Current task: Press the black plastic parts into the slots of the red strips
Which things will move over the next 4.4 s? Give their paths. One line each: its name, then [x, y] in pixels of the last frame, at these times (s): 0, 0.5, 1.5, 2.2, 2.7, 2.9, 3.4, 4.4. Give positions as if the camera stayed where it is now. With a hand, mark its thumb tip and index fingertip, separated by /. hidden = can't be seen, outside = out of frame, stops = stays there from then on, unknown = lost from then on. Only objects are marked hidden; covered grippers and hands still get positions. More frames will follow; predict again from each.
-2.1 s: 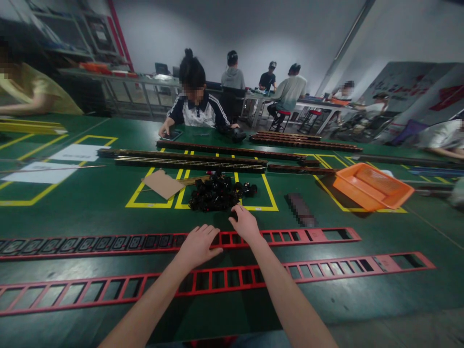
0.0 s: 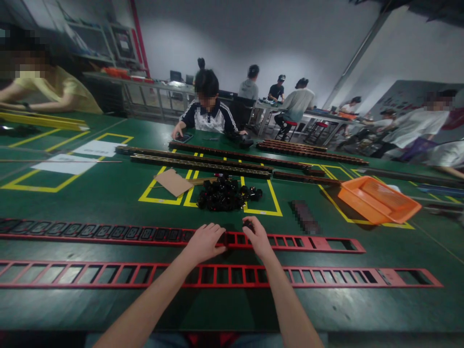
black square plastic part: [248, 224] [239, 235] [233, 238] [233, 239] [232, 241] [231, 240] stops
right hand: [244, 228]/[243, 222] [235, 238]/[234, 228] [229, 245]/[226, 229] [229, 244]/[230, 233] [230, 245]/[227, 234] [230, 244]/[227, 232] [230, 242]/[229, 235] [235, 239]/[234, 236]

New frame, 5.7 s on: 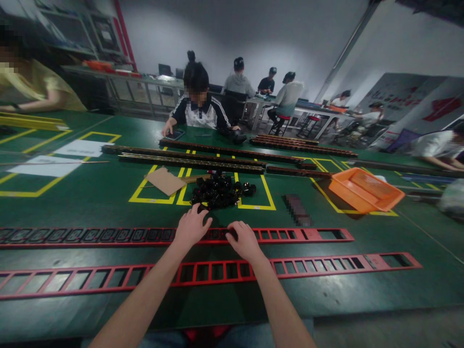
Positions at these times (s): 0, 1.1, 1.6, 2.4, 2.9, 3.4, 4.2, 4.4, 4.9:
black square plastic part: [202, 208] [225, 227] [225, 230] [227, 231] [230, 228] [237, 224] [233, 227] stops
left hand: [210, 217]/[208, 212] [219, 231]/[224, 224] [216, 232]/[221, 229] [221, 233]/[226, 227] [224, 236]/[223, 232] [220, 242]/[223, 232] [219, 237]/[220, 227] stops
right hand: [229, 234]/[228, 232] [232, 233]/[226, 218] [231, 233]/[224, 227] [229, 235]/[223, 222] [230, 232]/[229, 218] [237, 227]/[233, 214] [233, 232]/[228, 222] stops

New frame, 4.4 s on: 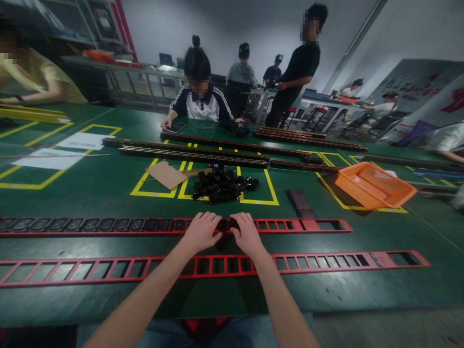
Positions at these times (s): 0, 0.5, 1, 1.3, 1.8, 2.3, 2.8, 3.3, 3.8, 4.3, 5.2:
left hand: [220, 232]/[222, 222] [221, 232]/[222, 221] [221, 232]/[222, 221] [221, 232]/[222, 221] [221, 232]/[222, 220] [221, 232]/[222, 221] [221, 234]/[222, 221] [222, 235]/[222, 220] [221, 235]/[220, 222] [222, 231]/[218, 223] [212, 208]/[215, 202]
right hand: [235, 227]/[228, 218] [234, 228]/[228, 218] [232, 230]/[229, 220] [232, 228]/[227, 219] [232, 228]/[228, 220] [233, 228]/[227, 220] [234, 228]/[228, 218] [236, 227]/[232, 219] [242, 229]/[244, 217] stops

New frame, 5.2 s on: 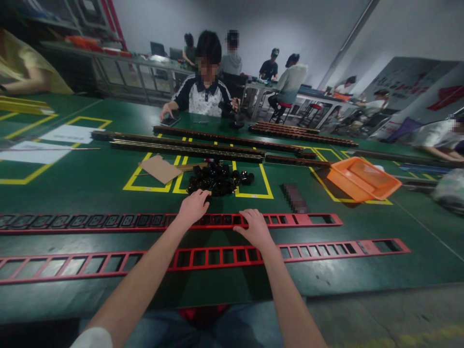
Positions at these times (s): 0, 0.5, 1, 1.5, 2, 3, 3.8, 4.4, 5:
black square plastic part: [207, 197] [212, 201] [224, 211] [234, 222] [233, 220] [242, 214] [242, 219] stops
left hand: [208, 202]/[210, 196] [213, 203]/[215, 199] [222, 213]/[226, 207] [228, 226]/[234, 224] [225, 224]/[231, 221] [228, 225]/[228, 216] stops
right hand: [235, 227]/[238, 212] [235, 227]/[238, 213] [236, 224]/[234, 208] [241, 225]/[232, 217] [241, 225]/[233, 213] [242, 219]/[239, 206] [243, 224]/[238, 214] stops

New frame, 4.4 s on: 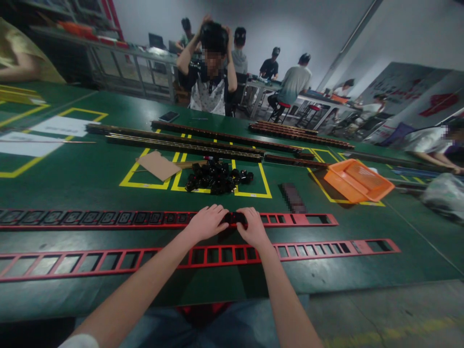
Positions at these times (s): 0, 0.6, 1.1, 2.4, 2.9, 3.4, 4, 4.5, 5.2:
left hand: [227, 224]/[228, 215] [228, 224]/[229, 214] [228, 224]/[228, 214] [227, 224]/[228, 213] [227, 217]/[227, 212] [204, 192]/[203, 186] [194, 194]/[197, 193] [198, 195]/[199, 187] [204, 194]/[207, 187]

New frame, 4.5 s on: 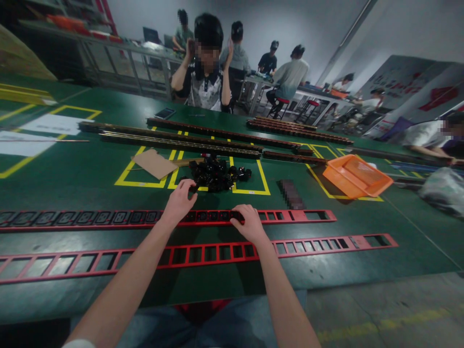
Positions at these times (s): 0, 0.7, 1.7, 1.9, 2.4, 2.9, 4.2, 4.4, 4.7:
black square plastic part: [193, 190] [200, 190] [222, 210] [224, 211] [239, 207] [252, 208] [248, 214] stops
left hand: [195, 192]/[197, 185] [201, 192]/[205, 184] [217, 212]/[220, 208] [217, 213]/[223, 210] stops
right hand: [233, 218]/[232, 211] [233, 218]/[232, 208] [228, 232]/[219, 216] [227, 233]/[217, 217] [241, 215]/[237, 212] [253, 213]/[257, 217] [249, 218]/[245, 206] stops

